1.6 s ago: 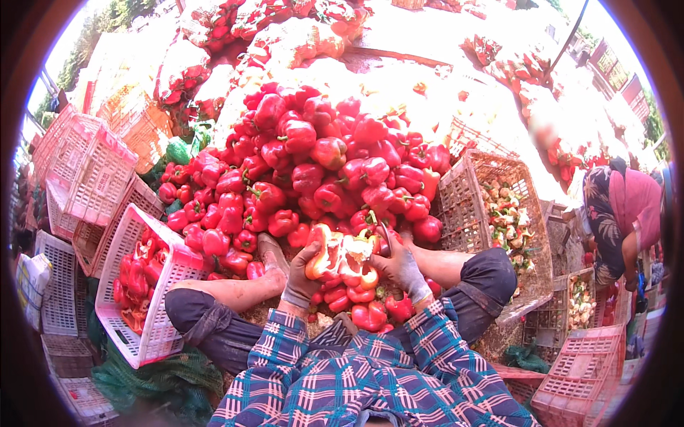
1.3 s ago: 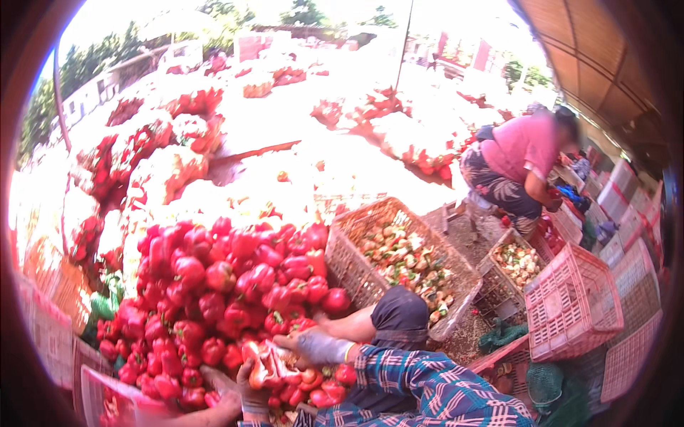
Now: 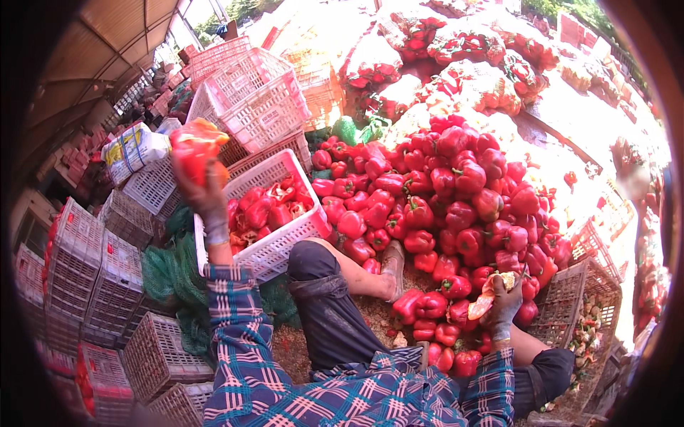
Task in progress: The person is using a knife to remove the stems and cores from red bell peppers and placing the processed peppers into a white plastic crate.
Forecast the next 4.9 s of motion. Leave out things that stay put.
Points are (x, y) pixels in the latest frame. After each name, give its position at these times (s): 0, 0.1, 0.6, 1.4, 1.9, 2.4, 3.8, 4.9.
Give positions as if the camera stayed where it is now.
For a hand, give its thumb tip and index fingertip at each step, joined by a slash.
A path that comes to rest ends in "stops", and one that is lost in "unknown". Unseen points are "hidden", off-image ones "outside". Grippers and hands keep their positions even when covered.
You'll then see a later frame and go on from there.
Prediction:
curved knife: hidden hidden (493, 264) (483, 267) (581, 312) (526, 302) (495, 271) (455, 307)
red bell pepper: (197, 153) (264, 187) (305, 191) (305, 191) hidden hidden hidden hidden
red bell pepper: (431, 305) (431, 305) (431, 305) (431, 305) (431, 305) (431, 305) (466, 280) (463, 278)
left hand: (210, 161)/(179, 151) (255, 218)/(248, 206) (437, 276)/(439, 254) (452, 311)/(454, 303) (300, 166)/(294, 154) (422, 293)/(418, 277) (470, 289)/(463, 257) (446, 257)/(455, 257)
right hand: (498, 277)/(505, 272) (480, 276)/(492, 269) (461, 274)/(475, 262) (461, 272)/(470, 270) (605, 294)/(602, 290) (541, 277)/(536, 273) (487, 278)/(491, 272) (452, 306)/(457, 303)

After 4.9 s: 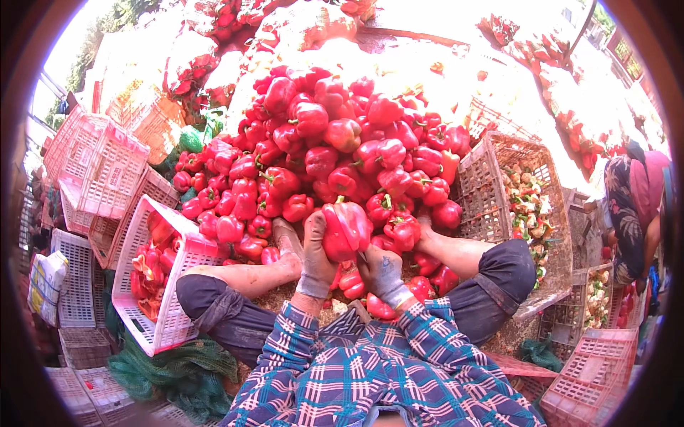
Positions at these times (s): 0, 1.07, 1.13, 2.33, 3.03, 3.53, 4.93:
curved knife: (361, 256) (369, 232) (370, 233) (316, 232) (387, 222) hidden (374, 285)
red bell pepper: (345, 230) (345, 251) (346, 252) (322, 249) (353, 250) (192, 215) (142, 240)
left hand: (314, 218)/(329, 211) (332, 239)/(331, 227) (331, 238)/(335, 228) (301, 244)/(332, 228) (342, 263)/(347, 230) (187, 226)/(168, 201) (285, 183)/(269, 186)
right hand: (357, 257)/(361, 252) (349, 262)/(359, 223) (353, 262)/(362, 226) (327, 253)/(309, 213) (363, 236)/(365, 205) (432, 178)/(440, 157) (367, 276)/(359, 277)

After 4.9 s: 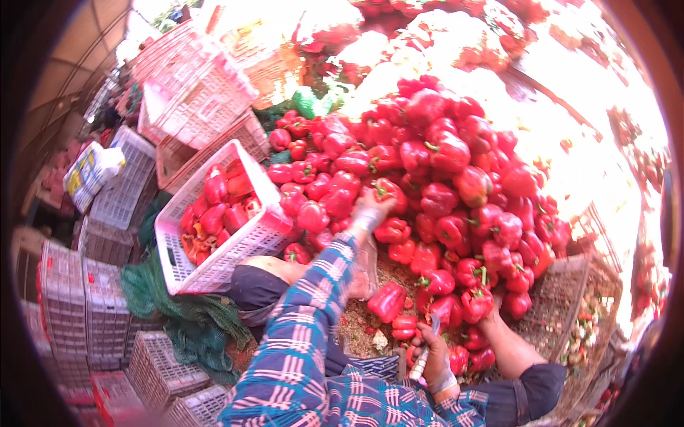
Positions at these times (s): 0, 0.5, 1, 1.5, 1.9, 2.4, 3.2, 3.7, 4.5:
curved knife: (427, 342) (415, 343) (453, 269) (444, 303) (454, 306) (483, 365) hidden hidden outside
red bell pepper with brown patch: (387, 196) (387, 190) (428, 227) (454, 264) (435, 283) (486, 333) outside outside outside
left hand: (395, 200)/(376, 192) (397, 190)/(373, 182) (425, 245)/(417, 206) (441, 255)/(443, 228) (410, 260)/(435, 255) (465, 307)/(487, 306) outside outside outside
right hand: (427, 332)/(419, 326) (408, 339)/(404, 334) (439, 294)/(441, 290) (441, 309)/(447, 306) (465, 309)/(467, 306) (497, 372)/(520, 354) outside outside outside

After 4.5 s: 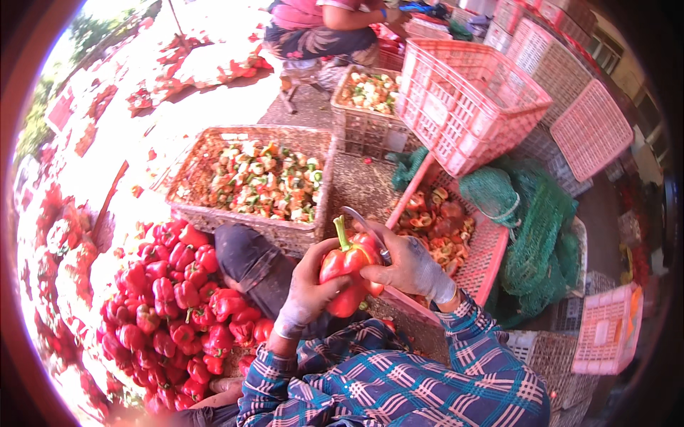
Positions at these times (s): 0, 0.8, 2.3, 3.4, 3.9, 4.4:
curved knife: (369, 232) (197, 304) (190, 398) hidden (198, 318) (188, 304)
red bell pepper with brown patch: (348, 274) (208, 363) (212, 394) hidden hidden hidden
red bell pepper: (150, 350) (150, 350) (150, 350) (150, 350) (183, 320) (172, 322)
left hand: (349, 280)/(338, 242) (183, 382)/(180, 356) (201, 398)/(199, 375) (181, 404)/(174, 404) (188, 319)/(179, 326) (192, 324)/(179, 323)
right hand: (363, 273)/(364, 224) (212, 334)/(203, 320) (204, 383)/(178, 393) (183, 243)/(173, 230) (212, 319)/(198, 310) (192, 315)/(179, 294)

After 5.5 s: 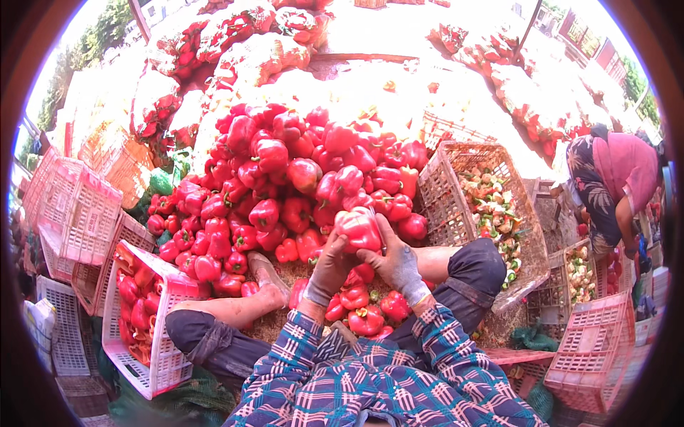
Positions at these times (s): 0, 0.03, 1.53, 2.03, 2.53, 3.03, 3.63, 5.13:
curved knife: (378, 226) (378, 226) (377, 231) (377, 231) (377, 230) (351, 235) hidden (342, 242)
red bell pepper: (358, 231) (359, 229) (353, 249) (349, 260) (296, 268) (111, 310) (119, 326) (119, 326)
red bell pepper: (265, 215) (265, 215) (265, 215) (265, 215) (265, 215) (265, 215) (265, 215) (282, 225)
left hand: (335, 234)/(348, 220) (338, 234)/(352, 219) (355, 269)/(336, 238) (355, 277)/(344, 249) (279, 270)/(281, 246) (153, 281)/(131, 266) (297, 266)/(293, 257) (282, 223)/(271, 213)
right hand: (365, 252)/(383, 216) (362, 251)/(380, 214) (358, 247)/(380, 237) (363, 252)/(372, 247) (359, 246)/(365, 243) (334, 240)/(333, 229) (353, 247)/(361, 225) (339, 258)/(342, 259)

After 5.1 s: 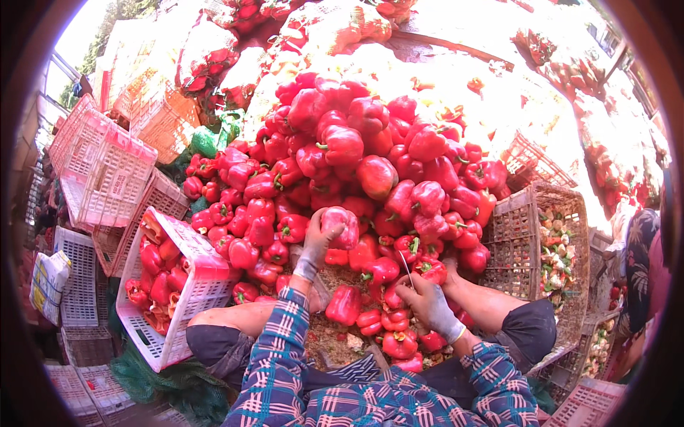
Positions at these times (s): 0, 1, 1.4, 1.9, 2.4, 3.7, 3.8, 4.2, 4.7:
curved knife: (406, 270) (437, 265) (419, 286) (436, 274) (389, 289) (452, 312) (514, 302) (485, 283) (458, 266)
red bell pepper: (340, 227) (407, 273) (396, 279) (393, 289) (400, 284) (304, 277) (200, 262) (154, 295) (154, 295)
left hand: (341, 226)/(329, 209) (391, 277)/(397, 251) (401, 285)/(388, 254) (373, 284)/(386, 269) (377, 281)/(388, 267) (270, 270)/(253, 248) (166, 265)/(150, 249) (221, 274)/(203, 255) (261, 247)/(241, 236)
right hand: (399, 289)/(401, 287) (412, 286)/(435, 258) (401, 299)/(425, 266) (417, 286)/(422, 262) (387, 318)/(393, 288) (464, 265)/(465, 259) (544, 261)/(545, 255) (537, 249)/(544, 237) (444, 276)/(443, 272)

